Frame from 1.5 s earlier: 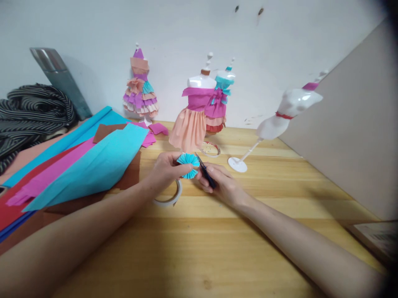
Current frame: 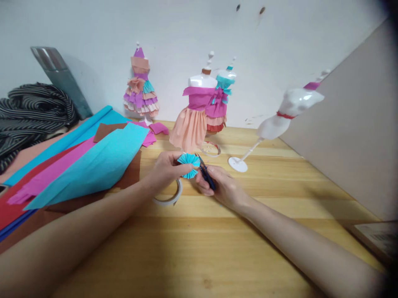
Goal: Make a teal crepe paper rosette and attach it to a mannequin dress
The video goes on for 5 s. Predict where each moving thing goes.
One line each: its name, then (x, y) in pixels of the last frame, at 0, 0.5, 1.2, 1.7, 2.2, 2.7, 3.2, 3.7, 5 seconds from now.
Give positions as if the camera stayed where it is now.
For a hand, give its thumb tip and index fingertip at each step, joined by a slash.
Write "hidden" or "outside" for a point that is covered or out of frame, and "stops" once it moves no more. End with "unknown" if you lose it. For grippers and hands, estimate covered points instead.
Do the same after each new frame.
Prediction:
teal crepe paper rosette: (189, 166) (189, 165) (188, 165) (189, 166) (188, 166) (188, 165) (192, 172) (195, 174) (199, 171)
dark blue thread snips: (206, 173) (206, 173) (205, 173) (206, 173) (203, 170) (206, 166) (214, 162) (216, 166) (221, 163)
left hand: (198, 169)/(196, 169) (197, 168)/(194, 171) (196, 168)/(193, 171) (196, 169)/(194, 170) (195, 169)/(195, 169) (194, 168)/(192, 167) (198, 177)/(192, 179) (198, 181)/(192, 185) (203, 173)/(196, 179)
right hand: (207, 167)/(199, 181) (206, 167)/(199, 179) (205, 168)/(198, 180) (205, 167)/(200, 182) (206, 167)/(203, 182) (207, 166)/(205, 181) (203, 170)/(203, 171) (200, 173)/(211, 178) (205, 168)/(212, 175)

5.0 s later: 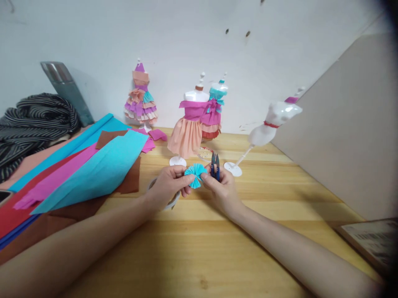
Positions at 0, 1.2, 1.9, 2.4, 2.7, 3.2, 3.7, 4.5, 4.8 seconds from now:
teal crepe paper rosette: (196, 175) (191, 173) (186, 167) (185, 166) (185, 165) (187, 168) (188, 169) (187, 169) (190, 172)
dark blue thread snips: (215, 168) (211, 173) (200, 178) (197, 182) (200, 178) (202, 174) (202, 175) (203, 175) (211, 178)
left hand: (199, 177)/(193, 184) (197, 175)/(191, 176) (192, 169)/(187, 172) (192, 168)/(184, 178) (192, 168)/(185, 173) (193, 170)/(187, 173) (194, 172)/(187, 175) (190, 172)/(187, 175) (193, 175)/(189, 178)
right hand: (201, 173)/(208, 180) (214, 169)/(203, 177) (202, 173)/(192, 182) (200, 174)/(189, 184) (203, 171)/(191, 178) (205, 169)/(198, 177) (204, 169)/(201, 179) (205, 168)/(200, 178) (211, 171)/(205, 179)

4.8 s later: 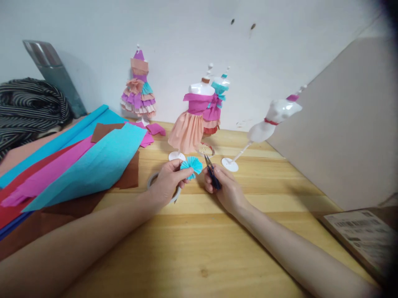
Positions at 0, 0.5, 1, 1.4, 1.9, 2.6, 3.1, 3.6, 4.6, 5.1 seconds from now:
teal crepe paper rosette: (191, 167) (196, 172) (197, 174) (198, 174) (199, 175) (198, 172) (196, 169) (195, 170) (197, 172) (197, 174)
left hand: (195, 170)/(190, 173) (199, 176)/(194, 177) (199, 178)/(196, 178) (202, 179)/(197, 179) (202, 180)/(199, 179) (201, 176)/(197, 177) (202, 172)/(194, 173) (199, 172)/(193, 175) (197, 174)/(197, 176) (197, 176)/(198, 178)
right hand: (212, 166)/(206, 174) (216, 164)/(211, 175) (215, 170)/(215, 184) (214, 170)/(215, 185) (214, 171)/(215, 186) (218, 170)/(213, 183) (212, 175)/(206, 181) (213, 174)/(205, 182) (216, 176)/(210, 176) (214, 179)/(207, 177)

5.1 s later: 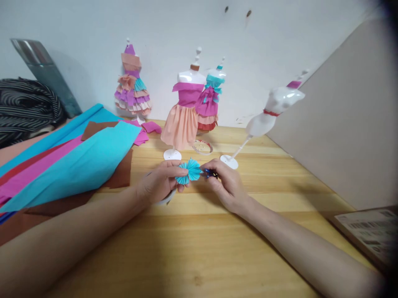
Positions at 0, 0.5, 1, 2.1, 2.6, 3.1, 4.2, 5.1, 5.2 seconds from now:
teal crepe paper rosette: (188, 171) (188, 174) (189, 175) (189, 176) (186, 163) (186, 163) (188, 173) (188, 167) (189, 168)
dark blue thread snips: (208, 173) (208, 174) (210, 177) (210, 179) (210, 171) (206, 172) (206, 185) (212, 165) (211, 168)
right hand: (208, 177)/(201, 175) (207, 179)/(200, 175) (208, 181)/(198, 174) (214, 183)/(206, 186) (213, 165)/(201, 171) (207, 167)/(199, 175) (210, 184)/(227, 194) (213, 161)/(203, 167) (210, 163)/(203, 171)

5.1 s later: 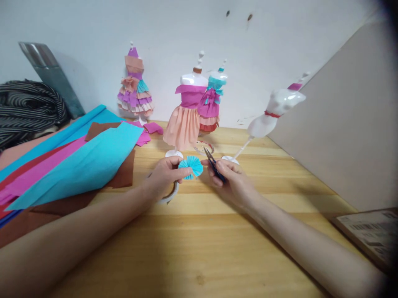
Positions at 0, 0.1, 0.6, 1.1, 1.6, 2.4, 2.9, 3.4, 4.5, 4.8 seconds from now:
dark blue thread snips: (214, 166) (213, 168) (211, 172) (211, 167) (212, 165) (209, 167) (208, 170) (207, 171) stops
right hand: (215, 161)/(205, 167) (212, 163)/(205, 171) (212, 162)/(210, 181) (214, 163)/(208, 173) (210, 168)/(219, 173) (209, 171)/(214, 175) (210, 166)/(213, 178) (208, 166)/(202, 170) (208, 167)/(213, 184) (207, 167)/(210, 184)

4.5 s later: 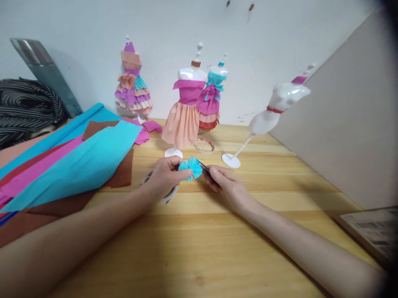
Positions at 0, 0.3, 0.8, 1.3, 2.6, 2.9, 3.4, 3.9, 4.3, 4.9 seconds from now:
right hand: (208, 166)/(213, 183) (207, 166)/(210, 183) (207, 167)/(210, 182) (207, 167)/(213, 184) (205, 168)/(210, 182) (205, 168)/(205, 181) (209, 168)/(210, 181) (209, 167)/(219, 183) (210, 170)/(217, 185) (209, 170)/(221, 185)

